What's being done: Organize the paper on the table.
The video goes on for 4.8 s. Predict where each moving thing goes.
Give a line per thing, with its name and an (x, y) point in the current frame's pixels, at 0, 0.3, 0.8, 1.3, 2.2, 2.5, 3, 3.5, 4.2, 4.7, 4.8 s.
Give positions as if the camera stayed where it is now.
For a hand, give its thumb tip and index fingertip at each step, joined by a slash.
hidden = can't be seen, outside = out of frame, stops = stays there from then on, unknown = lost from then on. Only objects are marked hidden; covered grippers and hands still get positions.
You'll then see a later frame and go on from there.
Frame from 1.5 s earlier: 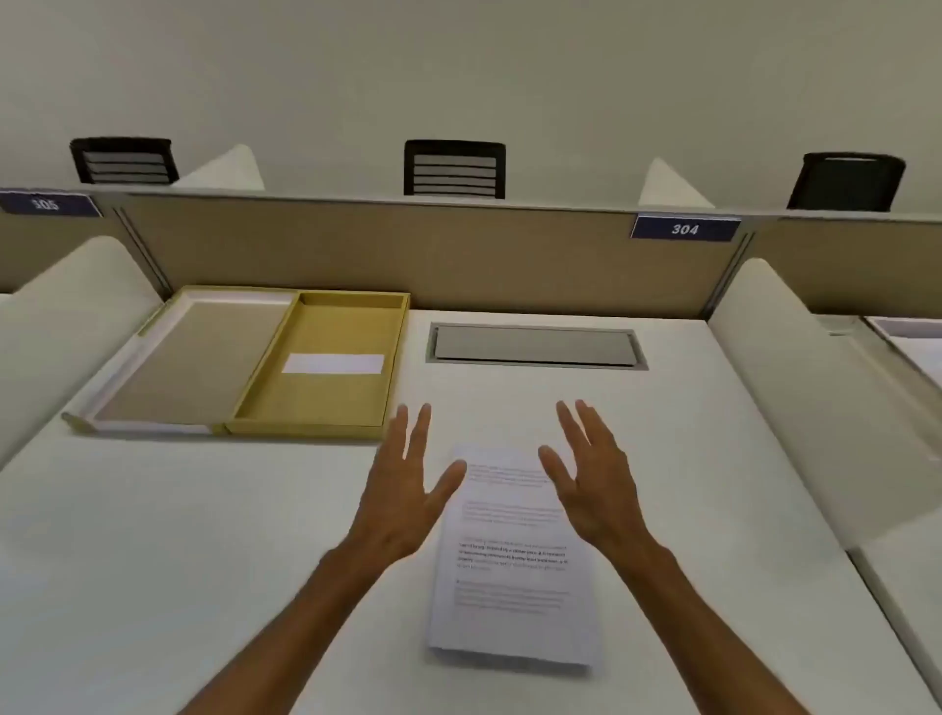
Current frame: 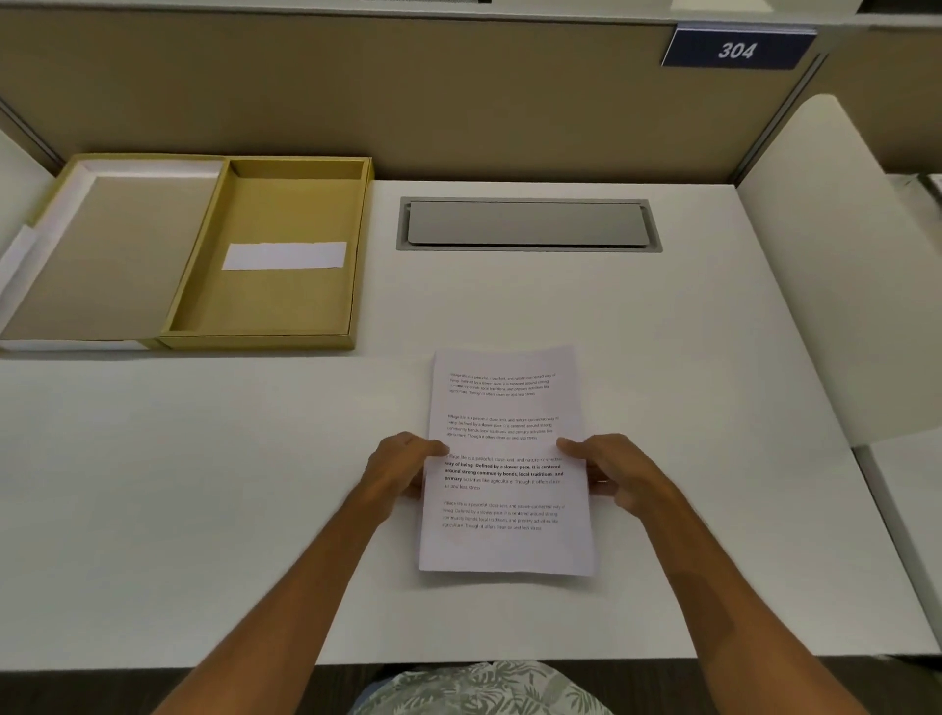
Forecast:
stack of printed paper: (506, 460) (509, 458) (495, 398) (485, 399) (483, 405) (482, 403) (481, 401) (478, 403) (476, 399) (438, 405) (419, 401)
left hand: (449, 446)/(433, 453) (453, 456)/(441, 441) (414, 434)/(400, 387) (403, 437)/(397, 391) (425, 416)/(387, 363) (433, 417)/(391, 360) (411, 411)/(391, 365) (417, 411)/(385, 362) (388, 433)/(388, 408) (353, 405)/(350, 381) (335, 398)/(335, 379)
right hand: (560, 448)/(562, 453) (558, 447)/(555, 428) (562, 427)/(560, 401) (559, 437)/(556, 407) (544, 428)/(586, 383) (534, 427)/(582, 373) (561, 410)/(566, 370) (551, 418)/(562, 375) (560, 428)/(551, 404) (516, 394)/(509, 375) (494, 384)/(487, 368)

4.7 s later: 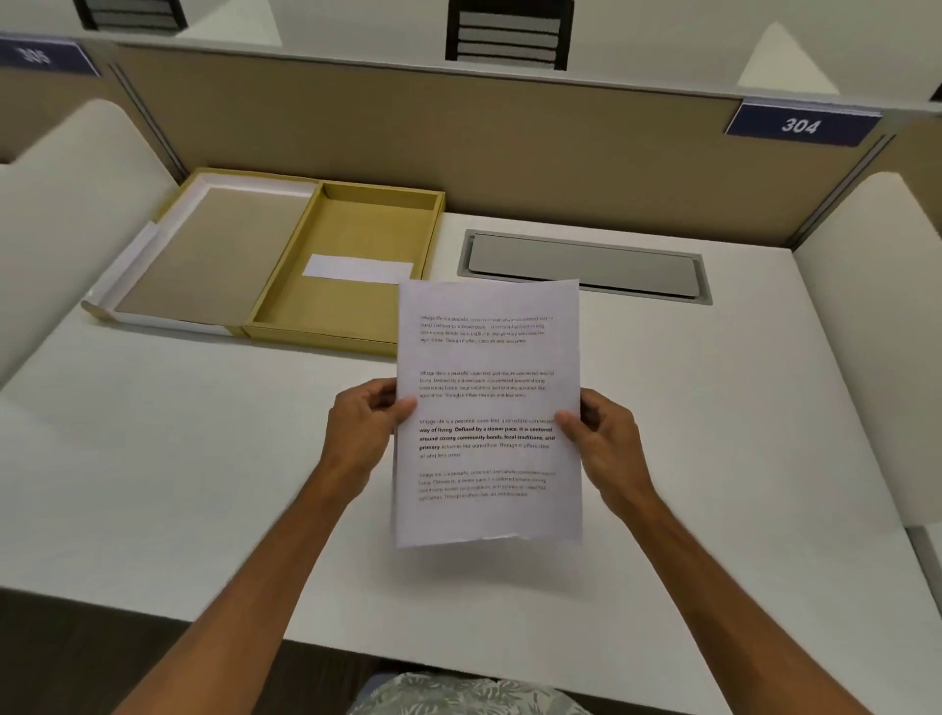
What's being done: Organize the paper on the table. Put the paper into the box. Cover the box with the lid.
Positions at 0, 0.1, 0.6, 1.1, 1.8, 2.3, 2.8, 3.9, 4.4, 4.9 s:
stack of printed paper: (489, 413) (471, 408) (364, 312) (354, 250) (359, 260) (351, 255) (333, 245) (333, 245) hidden hidden
yellow box lid: (212, 254) (212, 254) (212, 254) (212, 254) (212, 254) (212, 254) (212, 254) (331, 228) (359, 262) (365, 270)
left hand: (411, 403)/(410, 382) (395, 395)/(398, 378) (305, 287)/(313, 282) (308, 227)/(313, 239) (315, 242)/(308, 234) (311, 234)/(308, 235) (197, 308)/(181, 332) (257, 324)/(240, 291) (267, 331)/(263, 303) (271, 326)/(264, 298)
right hand: (561, 414)/(555, 397) (540, 404)/(536, 388) (423, 310)/(423, 307) (397, 243)/(400, 247) (399, 250)/(414, 252) (381, 245)/(390, 246) (363, 259)/(380, 251) (327, 205)/(316, 221) (386, 293)/(404, 295) (404, 320)/(418, 318)

